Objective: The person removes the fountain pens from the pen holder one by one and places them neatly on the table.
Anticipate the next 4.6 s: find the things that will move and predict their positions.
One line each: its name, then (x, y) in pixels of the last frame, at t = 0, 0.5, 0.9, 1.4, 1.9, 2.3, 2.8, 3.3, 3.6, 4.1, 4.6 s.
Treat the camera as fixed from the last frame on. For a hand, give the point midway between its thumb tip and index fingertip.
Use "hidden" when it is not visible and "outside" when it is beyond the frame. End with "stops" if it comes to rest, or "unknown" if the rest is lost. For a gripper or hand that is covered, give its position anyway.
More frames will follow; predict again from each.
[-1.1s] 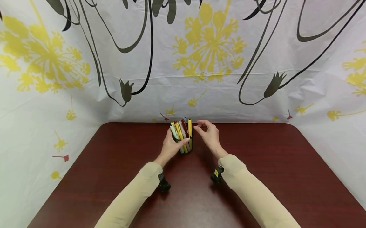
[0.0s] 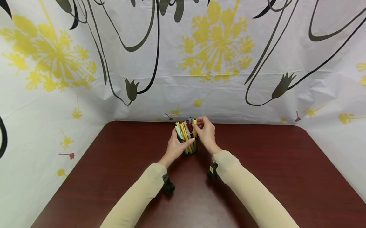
yellow fountain pen: (195, 133) (195, 133) (195, 133) (197, 129) (205, 121) (216, 123) (219, 138) (215, 145) (214, 146) stops
right hand: (198, 122) (198, 122) (198, 122) (203, 117) (216, 108) (230, 110) (226, 124) (221, 131) (219, 132) (215, 134) (214, 135)

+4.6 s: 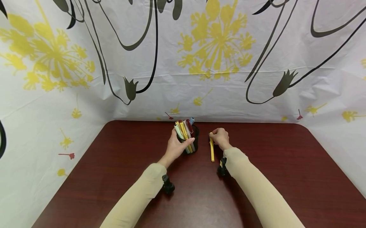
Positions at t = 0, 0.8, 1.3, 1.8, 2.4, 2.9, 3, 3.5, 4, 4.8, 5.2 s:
dark red fountain pen: (191, 131) (191, 131) (191, 131) (191, 131) (191, 131) (191, 131) (191, 131) (191, 132) (192, 131) (194, 129) (200, 120)
right hand: (214, 134) (215, 134) (217, 134) (220, 126) (202, 118) (194, 121) (193, 121) (191, 121) (191, 122) (199, 117) (209, 107)

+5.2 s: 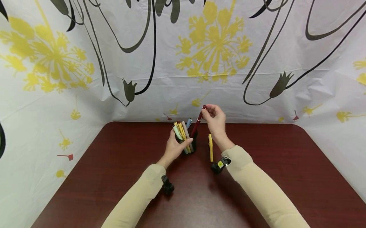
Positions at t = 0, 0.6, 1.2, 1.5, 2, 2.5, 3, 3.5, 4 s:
dark red fountain pen: (198, 121) (216, 120) (223, 142) (222, 147) stops
right hand: (206, 108) (227, 105) (226, 126) (224, 131) (222, 135) stops

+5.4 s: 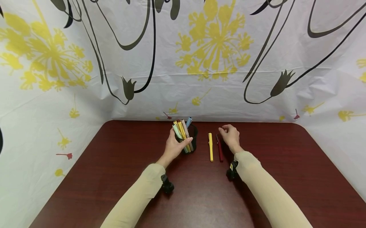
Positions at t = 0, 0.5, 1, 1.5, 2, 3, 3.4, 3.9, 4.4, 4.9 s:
yellow fountain pen: (184, 136) (184, 136) (184, 136) (184, 136) (184, 135) (186, 136) (187, 136) (187, 136) (191, 128) (204, 117)
right hand: (224, 128) (208, 120) (189, 122) (184, 123) (182, 124) (186, 125) (188, 125) (188, 126) (196, 117) (213, 105)

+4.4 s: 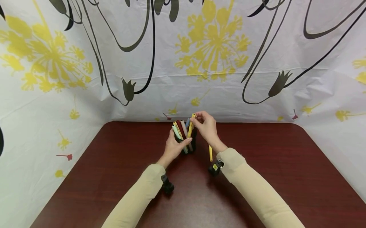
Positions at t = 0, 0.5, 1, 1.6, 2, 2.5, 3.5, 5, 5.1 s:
yellow fountain pen: (190, 129) (203, 117) (221, 121) (231, 136) (231, 144) (230, 147) stops
right hand: (195, 117) (212, 105) (229, 108) (234, 122) (233, 129) (232, 134) (231, 137) stops

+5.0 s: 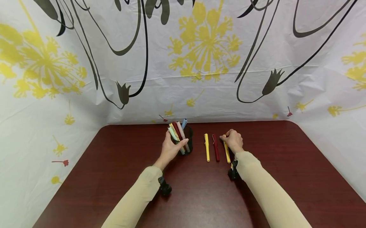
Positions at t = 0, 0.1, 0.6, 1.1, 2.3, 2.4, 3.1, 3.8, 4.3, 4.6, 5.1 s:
right hand: (227, 137) (227, 137) (226, 137) (226, 137) (228, 139) (228, 139) (228, 139) (228, 128) (203, 123) (188, 124) (183, 125)

